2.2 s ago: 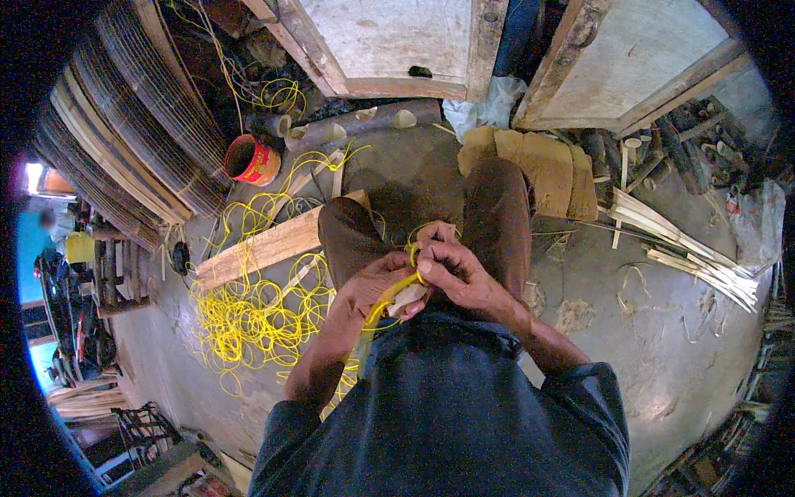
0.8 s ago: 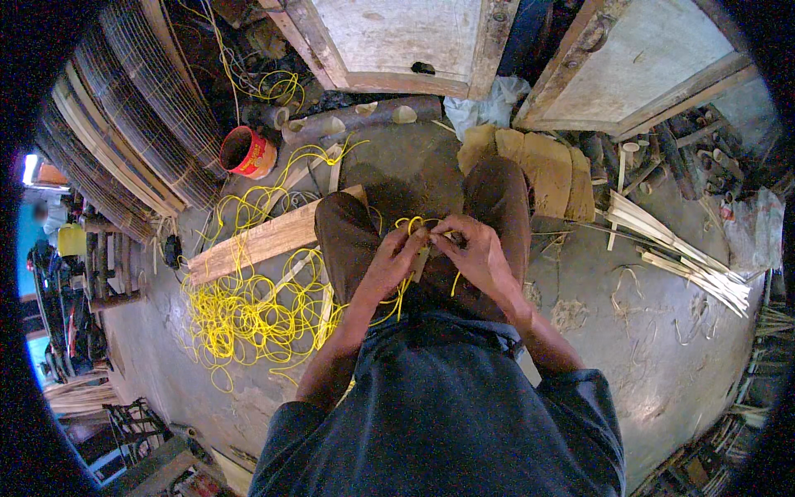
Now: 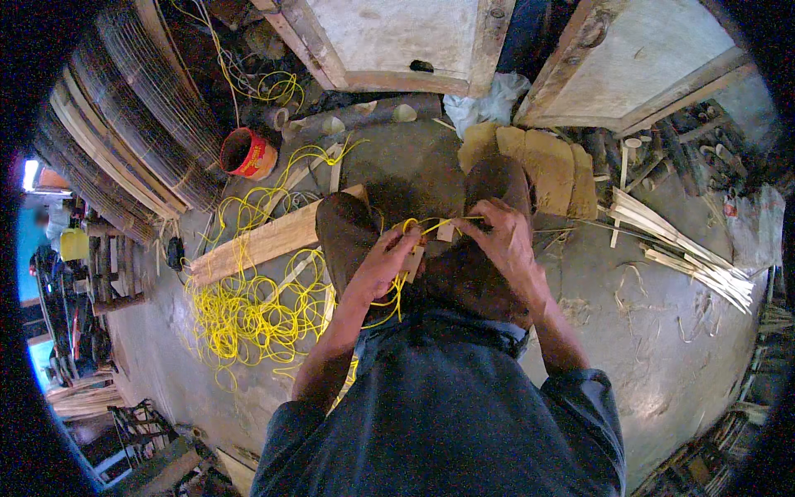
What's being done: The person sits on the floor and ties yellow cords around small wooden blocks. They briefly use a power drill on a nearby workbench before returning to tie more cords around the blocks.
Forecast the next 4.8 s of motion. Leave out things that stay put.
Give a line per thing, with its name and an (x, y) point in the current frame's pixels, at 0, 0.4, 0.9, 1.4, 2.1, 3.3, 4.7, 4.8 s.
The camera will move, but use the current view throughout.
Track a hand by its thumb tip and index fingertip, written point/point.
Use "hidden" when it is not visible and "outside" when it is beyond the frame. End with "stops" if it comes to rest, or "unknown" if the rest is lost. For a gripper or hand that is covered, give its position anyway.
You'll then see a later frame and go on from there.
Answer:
small wooden block: (414, 261) (424, 265) (390, 262) (370, 250) (375, 237) (301, 230) (331, 297) (331, 297)
yellow cord: (429, 227) (445, 232) (419, 204) (394, 187) (385, 236) (412, 213) (422, 247) (418, 244)
left hand: (420, 228)/(426, 232) (430, 237)/(437, 248) (383, 221)/(402, 236) (351, 211)/(377, 227) (371, 226)/(383, 213) (303, 237)/(293, 210) (349, 310)/(339, 299) (332, 308)/(328, 304)
right hand: (464, 222)/(475, 216) (476, 177)/(474, 197) (487, 163)/(477, 167) (418, 228)/(415, 216) (420, 214)/(416, 191) (588, 149)/(582, 149) (467, 216)/(472, 215) (455, 208)/(462, 207)

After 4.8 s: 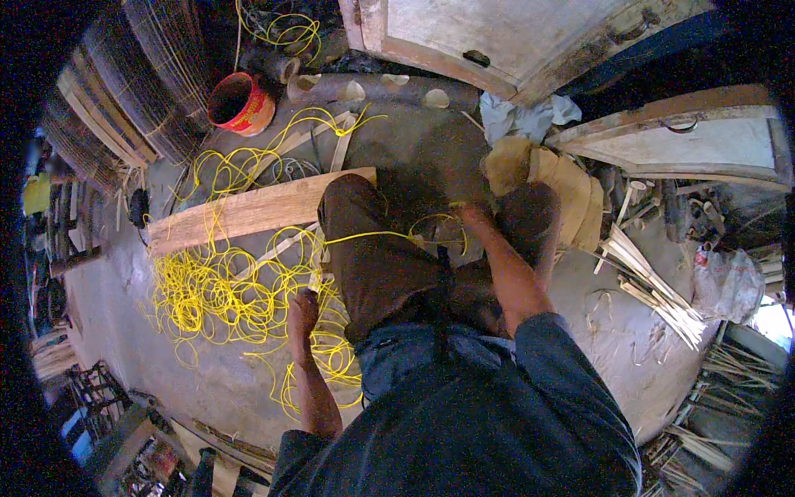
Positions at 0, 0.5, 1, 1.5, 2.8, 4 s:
square wooden block with holes: (452, 224) (439, 214) (437, 232) (446, 237) (441, 239) (446, 228)
yellow cord: (412, 234) (450, 254) (469, 227) (442, 255) (469, 232) (469, 243)
left hand: (317, 294)/(312, 287) (446, 234)/(444, 179) (405, 204)/(450, 213) (417, 218)/(459, 229) (414, 208)/(443, 218) (432, 213)/(446, 214)
right hand: (459, 205)/(465, 205) (464, 201)/(458, 203) (466, 242)/(466, 224) (446, 261)/(448, 245) (460, 247)/(468, 228) (483, 253)/(484, 243)

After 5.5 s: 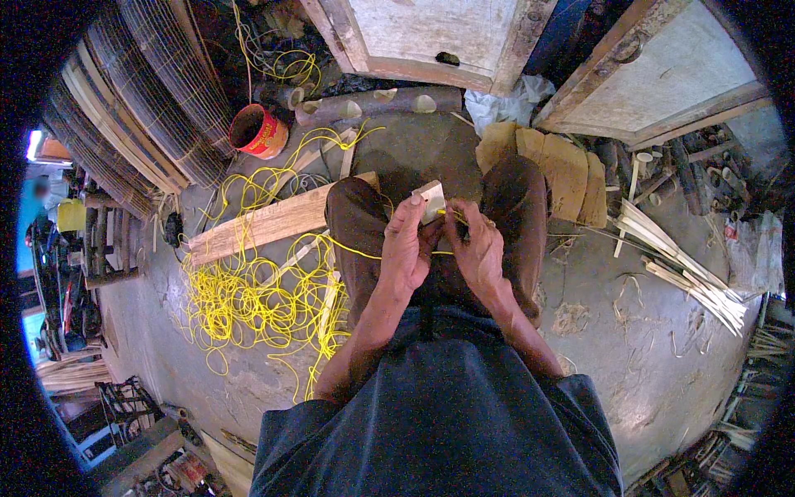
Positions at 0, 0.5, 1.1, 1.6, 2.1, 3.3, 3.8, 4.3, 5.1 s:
square wooden block with holes: (430, 201) (433, 203) (437, 198) (440, 194) (437, 195) (412, 211) (423, 209) (412, 209) (425, 211)
yellow cord: (445, 215) (446, 256) (448, 273) (448, 271) (449, 273) (425, 256) (425, 264) (475, 217) (439, 222)
left hand: (417, 198)/(429, 195) (420, 202)/(431, 200) (428, 201)/(433, 203) (429, 202)/(438, 196) (422, 198)/(435, 191) (394, 196)/(420, 189) (414, 201)/(437, 199) (389, 189)/(435, 190) (404, 189)/(441, 203)
right hand: (451, 221)/(454, 209) (454, 222)/(457, 214) (458, 222)/(459, 211) (453, 219)/(454, 209) (454, 218)/(457, 209) (442, 223)/(444, 206) (445, 220)/(447, 215) (602, 183)/(586, 187) (454, 232)/(438, 211)

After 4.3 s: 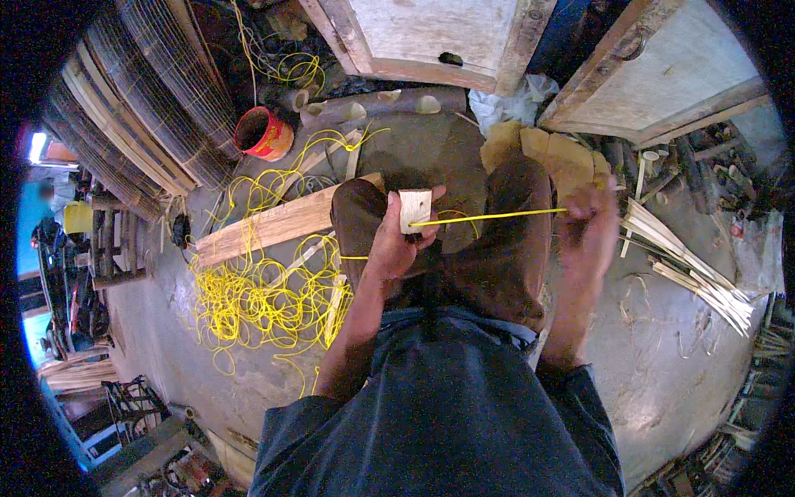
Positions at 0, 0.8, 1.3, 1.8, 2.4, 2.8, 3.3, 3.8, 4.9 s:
square wooden block with holes: (415, 210) (428, 213) (421, 204) (427, 207) (435, 211) (439, 210) (436, 213) (439, 209) (441, 206)
yellow cord: (478, 219) (443, 223) (441, 219) (440, 216) (448, 217) (450, 217) stops
left hand: (392, 191)/(439, 192) (406, 191)/(444, 204) (396, 182)/(436, 195) (401, 182)/(447, 189) (414, 192)/(451, 196) (423, 195)/(455, 196) (422, 199)/(451, 197) (429, 201)/(453, 198) (433, 199)/(455, 196)
right hand: (606, 183)/(589, 187) (458, 233)/(440, 212) (460, 234)/(451, 203) (456, 215)/(460, 205) (453, 219)/(460, 208) (453, 219)/(459, 207) (454, 216)/(457, 205) (461, 219)/(465, 208) (461, 216)/(462, 204)

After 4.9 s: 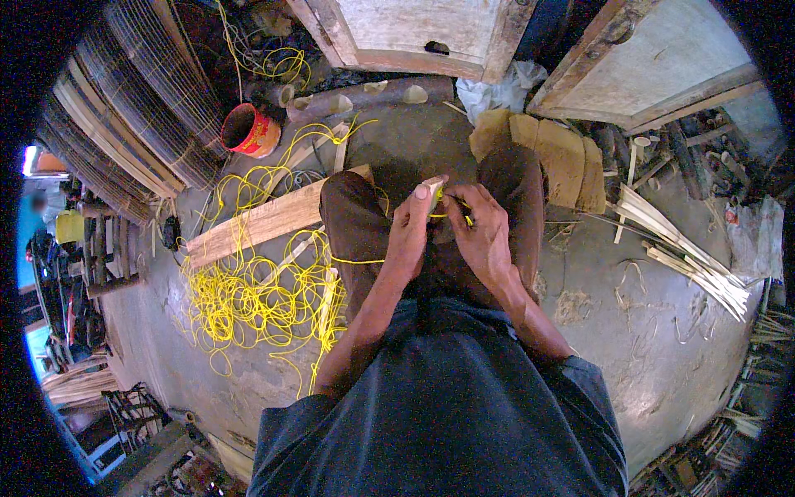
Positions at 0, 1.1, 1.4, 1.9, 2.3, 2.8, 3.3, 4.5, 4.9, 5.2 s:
square wooden block with holes: (431, 195) (412, 207) (416, 201) (417, 199) (368, 195) (350, 209) (354, 208) (356, 199) (330, 135) (319, 114)
yellow cord: (442, 211) (449, 215) (443, 201) (438, 221) (404, 247) (377, 201) (378, 218) (379, 212) (366, 155) (361, 149)
left hand: (422, 188)/(445, 185) (390, 188)/(430, 193) (392, 185)/(433, 190) (395, 184)/(431, 186) (349, 188)/(379, 178) (355, 205)/(346, 189) (341, 190)/(362, 190) (338, 185)/(355, 179) (307, 135)/(335, 122) (287, 113)/(324, 99)
right hand: (452, 205)/(452, 192) (475, 196)/(472, 184) (457, 200)/(458, 180) (436, 234)/(431, 214) (433, 284)/(429, 257) outside unknown

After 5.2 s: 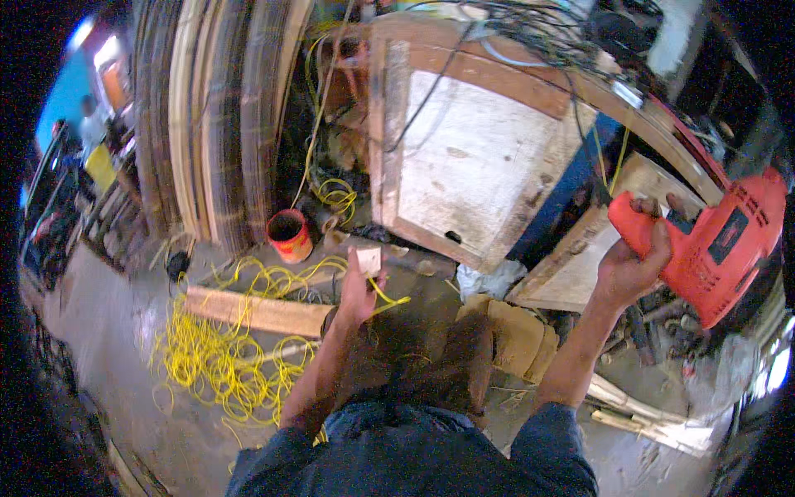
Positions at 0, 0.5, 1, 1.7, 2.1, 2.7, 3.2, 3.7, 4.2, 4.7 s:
square wooden block with holes: (368, 261) (390, 163) (425, 78) (445, 89) (453, 96) (460, 95) (380, 166) (340, 312) (342, 296) (354, 274)
yellow cord: (386, 297) (408, 215) (446, 143) (457, 156) (457, 158) (463, 160) (380, 226) (359, 348) (362, 329) (373, 311)
red power drill: (720, 246) (646, 246) (539, 222) (532, 218) (531, 218) (532, 215) (604, 151) (608, 14) (595, 33) (547, 41)
left hand: (348, 249)/(374, 251) (371, 150)/(399, 155) (405, 73)/(432, 71) (423, 80)/(450, 87) (432, 83)/(453, 95) (435, 82)/(457, 96) (362, 153)/(382, 160) (323, 298)/(344, 303) (330, 290)/(356, 292) (343, 267)/(368, 269)
right hand: (657, 226)/(668, 207) (583, 285)/(603, 260) (526, 283)/(545, 259) (524, 280)/(537, 255) (522, 278)/(535, 256) (520, 281)/(527, 257) (583, 205)/(602, 182) (600, 27)/(621, 22) (593, 34)/(616, 44) (546, 44)/(551, 33)

